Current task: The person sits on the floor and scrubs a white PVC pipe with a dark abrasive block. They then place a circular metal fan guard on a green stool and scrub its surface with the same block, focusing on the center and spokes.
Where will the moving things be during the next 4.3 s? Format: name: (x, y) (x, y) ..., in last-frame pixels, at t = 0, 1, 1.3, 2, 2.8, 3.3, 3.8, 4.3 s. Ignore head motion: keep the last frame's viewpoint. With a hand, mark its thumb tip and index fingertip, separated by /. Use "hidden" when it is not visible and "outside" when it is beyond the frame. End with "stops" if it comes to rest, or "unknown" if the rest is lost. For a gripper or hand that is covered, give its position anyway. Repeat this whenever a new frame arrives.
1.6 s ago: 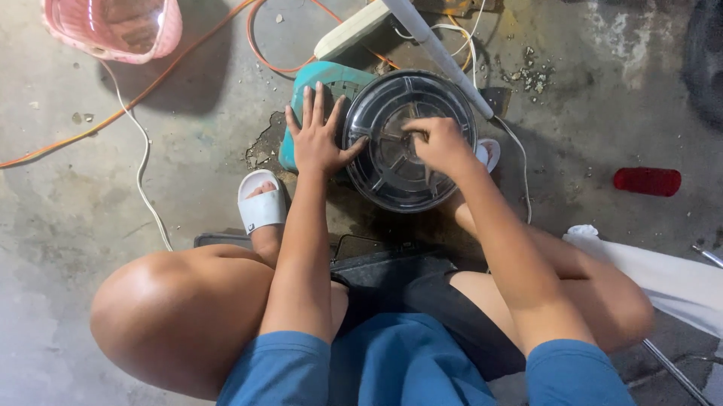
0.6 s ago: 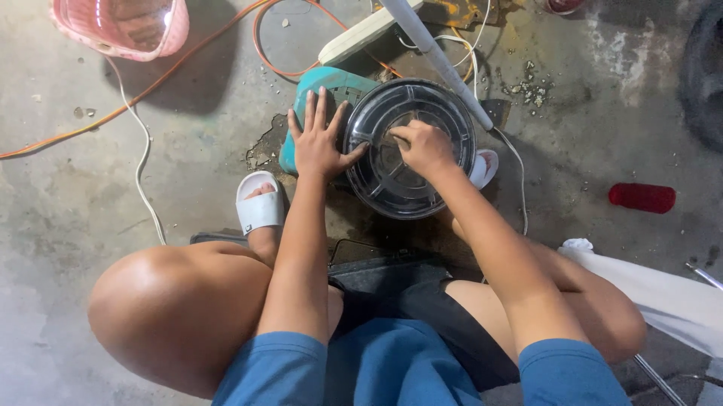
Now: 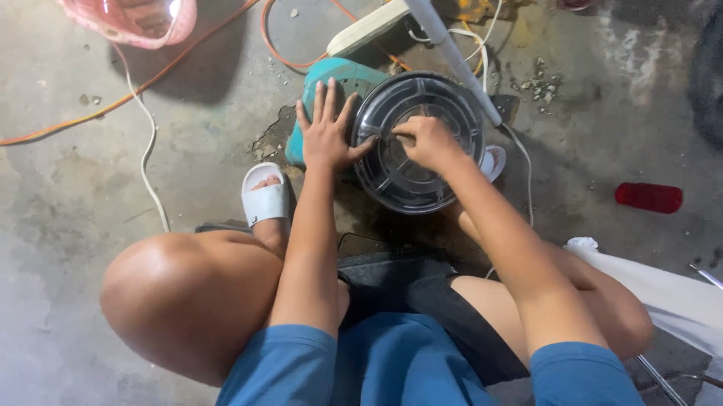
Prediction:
small dark abrasive block: (404, 138) (407, 132) (412, 135) (417, 138) (400, 134) (426, 139) (422, 139) (406, 133)
right hand: (404, 138)/(395, 133) (403, 137)/(396, 131) (408, 143)/(405, 136) (413, 144)/(409, 139) (397, 140)/(392, 135) (420, 142)/(417, 135) (413, 141)/(413, 135) (399, 139)/(396, 129)

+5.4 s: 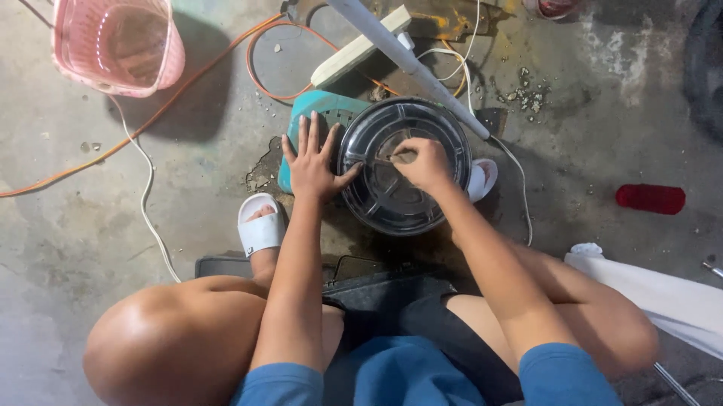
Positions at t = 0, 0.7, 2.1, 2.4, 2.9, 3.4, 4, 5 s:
small dark abrasive block: (404, 156) (400, 154) (407, 160) (408, 157) (398, 156) (393, 154) (389, 153) (403, 153)
right hand: (399, 163)/(395, 155) (392, 159)/(389, 153) (400, 160)/(398, 157) (400, 163)/(398, 157) (396, 161)/(390, 154) (391, 159)/(386, 153) (387, 156)/(381, 150) (396, 153)/(394, 148)

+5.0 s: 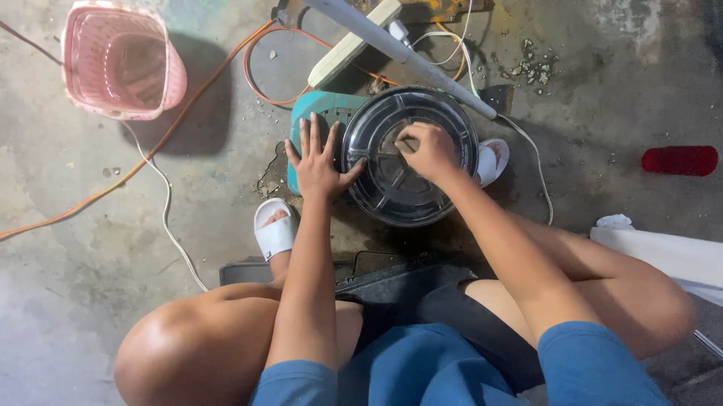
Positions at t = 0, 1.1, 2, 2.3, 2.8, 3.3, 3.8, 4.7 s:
small dark abrasive block: (408, 144) (406, 145) (399, 140) (397, 136) (391, 139) (395, 141) (405, 135) (398, 144)

